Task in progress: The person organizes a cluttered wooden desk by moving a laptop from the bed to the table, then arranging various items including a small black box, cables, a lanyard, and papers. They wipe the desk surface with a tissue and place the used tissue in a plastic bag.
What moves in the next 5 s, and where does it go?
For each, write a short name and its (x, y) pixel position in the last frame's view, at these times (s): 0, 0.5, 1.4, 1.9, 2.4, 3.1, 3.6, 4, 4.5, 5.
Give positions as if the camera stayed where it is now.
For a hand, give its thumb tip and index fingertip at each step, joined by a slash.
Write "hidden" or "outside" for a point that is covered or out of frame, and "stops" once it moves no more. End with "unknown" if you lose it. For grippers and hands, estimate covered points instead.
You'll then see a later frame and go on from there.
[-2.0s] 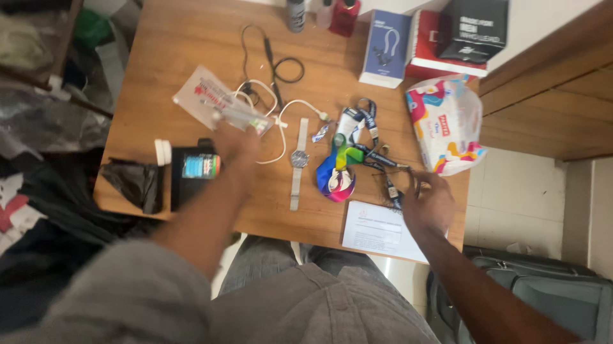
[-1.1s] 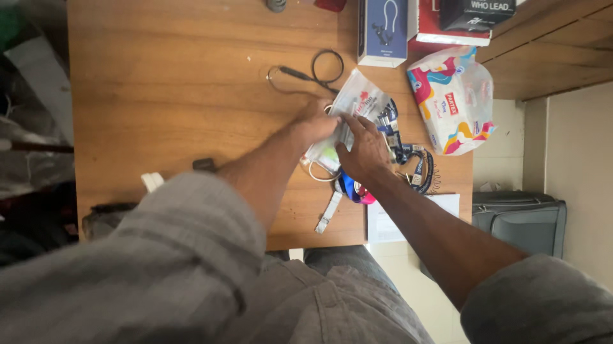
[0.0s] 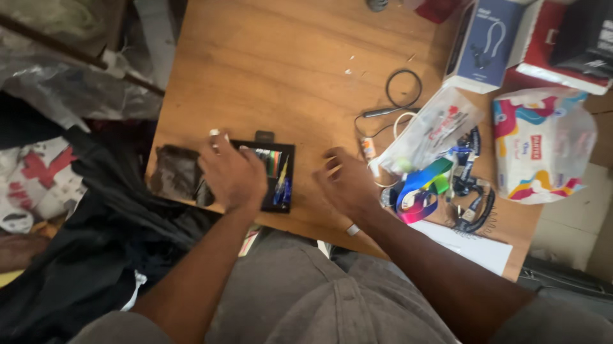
black tray box with small items: (263, 176) (260, 164) (401, 195) (408, 193) (410, 183) stops
small round white jar: (215, 137) (223, 118) (372, 155) (338, 143) (396, 169) (384, 196) stops
left hand: (248, 150)/(231, 130) (233, 122)/(226, 109) (384, 164)/(383, 152) (350, 147)/(341, 132) (405, 180)/(414, 161) (456, 101)/(436, 63) (481, 102)/(483, 75) (359, 14)/outside (386, 101)/(396, 99) (242, 76)/(241, 57)
right hand: (318, 172)/(329, 155) (288, 169)/(296, 160) (431, 202)/(438, 204) (444, 200)/(451, 200) (424, 172)/(420, 163) (426, 192)/(428, 189) (427, 178)/(429, 171) (406, 132)/(409, 129) (419, 106)/(420, 99) (382, 126)/(385, 138)

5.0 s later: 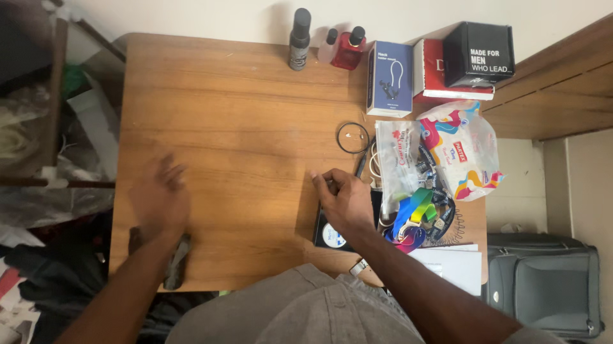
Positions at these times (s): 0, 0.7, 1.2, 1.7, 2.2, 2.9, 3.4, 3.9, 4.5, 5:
black plastic bag roll: (165, 260) (192, 235) (257, 203) (277, 203) (305, 221) (316, 229) (310, 228) (326, 224) (329, 205) (339, 217)
left hand: (172, 167)/(167, 150) (211, 251)/(195, 237) (207, 229)/(198, 220) (241, 182)/(247, 170) (300, 197)/(303, 188) (303, 221)/(307, 210) (300, 233)/(304, 221) (311, 222)/(304, 226) (334, 211)/(319, 210) (320, 257)/(327, 243)
right hand: (314, 179)/(321, 187) (262, 245)/(269, 222) (278, 200)/(274, 198) (312, 189)/(285, 201) (321, 199)/(307, 209) (334, 216)/(326, 215) (331, 230)/(325, 211) (340, 251)/(344, 229) (376, 280)/(375, 262) (421, 338)/(416, 314)

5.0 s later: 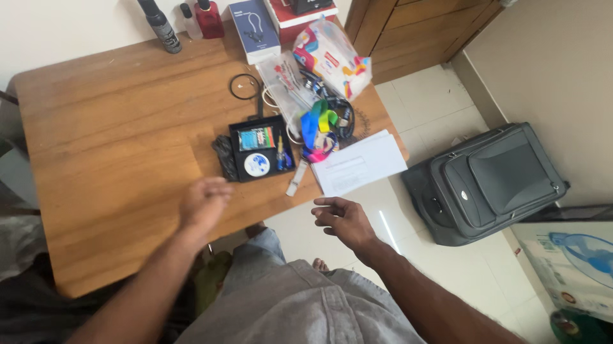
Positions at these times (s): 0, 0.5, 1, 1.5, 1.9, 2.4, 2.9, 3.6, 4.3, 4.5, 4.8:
left hand: (220, 193)/(225, 181) (387, 235)/(376, 217) (579, 331)/(558, 313) outside outside outside outside outside outside outside outside
right hand: (318, 214)/(316, 202) (430, 251)/(423, 235) outside outside outside outside outside outside outside outside outside

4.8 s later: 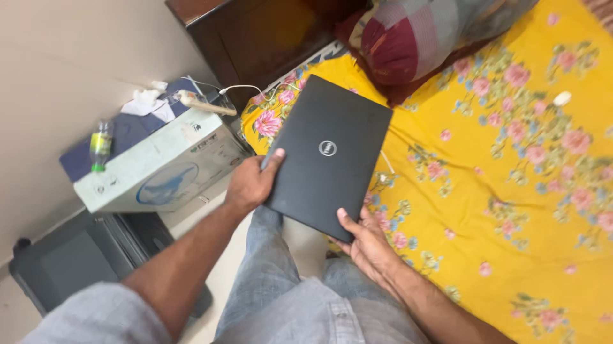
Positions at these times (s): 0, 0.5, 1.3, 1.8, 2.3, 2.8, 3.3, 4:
black Dell laptop: (328, 153) (275, 171) outside hidden hidden hidden hidden hidden
left hand: (283, 150)/(272, 162) (202, 188)/(214, 204) outside unknown
right hand: (343, 210)/(340, 198) (310, 158)/(286, 168) outside unknown

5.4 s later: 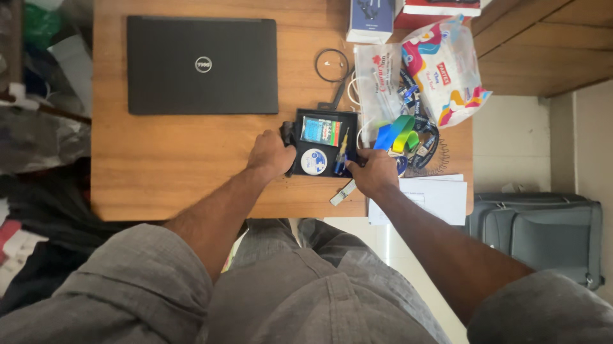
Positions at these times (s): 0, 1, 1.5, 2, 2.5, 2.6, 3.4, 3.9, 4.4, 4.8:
black tray box with small items: (324, 143) (327, 142) (319, 139) (332, 78) (368, 1) outside outside (375, 2) outside outside
small round white jar: (313, 161) (313, 161) (305, 157) (319, 101) (355, 20) (356, 15) (361, 17) (363, 21) (358, 11) (357, 7)
black plastic bag roll: (287, 139) (344, 148) (336, 144) (350, 80) outside outside outside outside outside outside
left hand: (288, 147)/(274, 142) (311, 152)/(303, 133) (286, 157)/(286, 153) (295, 95)/(292, 92) (341, 6)/(332, 1) (344, 2)/outside outside outside outside (334, 35)/(328, 42)
right hand: (348, 164)/(357, 154) (355, 161)/(361, 156) (349, 159)/(352, 152) (364, 95)/(372, 86) (399, 20)/(404, 20) (399, 20)/(401, 28) (401, 8)/(402, 21) (405, 13)/(400, 24) (394, 6)/(387, 17) (401, 49)/(408, 48)

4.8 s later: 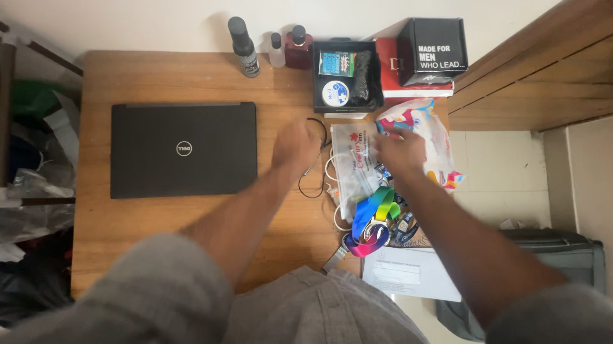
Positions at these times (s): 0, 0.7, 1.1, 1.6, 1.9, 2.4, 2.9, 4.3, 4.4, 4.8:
clear zip pouch with red print: (355, 167) (356, 165) (335, 178) (320, 200) (298, 186) (275, 137) (267, 131) (287, 182) stops
black neckband earphones: (316, 153) (316, 153) (316, 153) (316, 153) (316, 153) (316, 153) (305, 150) (258, 235) (253, 237) (171, 265)
white cable: (332, 186) (332, 186) (332, 186) (332, 186) (332, 186) (332, 186) (332, 186) (309, 238) (314, 233) (282, 214)
small glue tube: (333, 193) (333, 193) (333, 193) (333, 193) (333, 193) (333, 193) (333, 193) (325, 222) (324, 219) (336, 189)
left hand: (311, 130)/(307, 133) (342, 181)/(337, 173) (323, 195)/(322, 185) (299, 212)/(299, 206) (290, 212)/(290, 196) (263, 163)/(256, 152) (252, 167)/(245, 153) (242, 211)/(255, 227) (226, 212)/(243, 231) (109, 242)/(135, 263)
right hand: (376, 138)/(384, 132) (395, 197)/(394, 177) (359, 192)/(363, 176) (322, 197)/(314, 195) (312, 186)/(310, 177) (313, 188)/(323, 162) (307, 149)/(324, 141) (321, 259)/(324, 224) (322, 258)/(321, 226) (325, 242)/(326, 220)

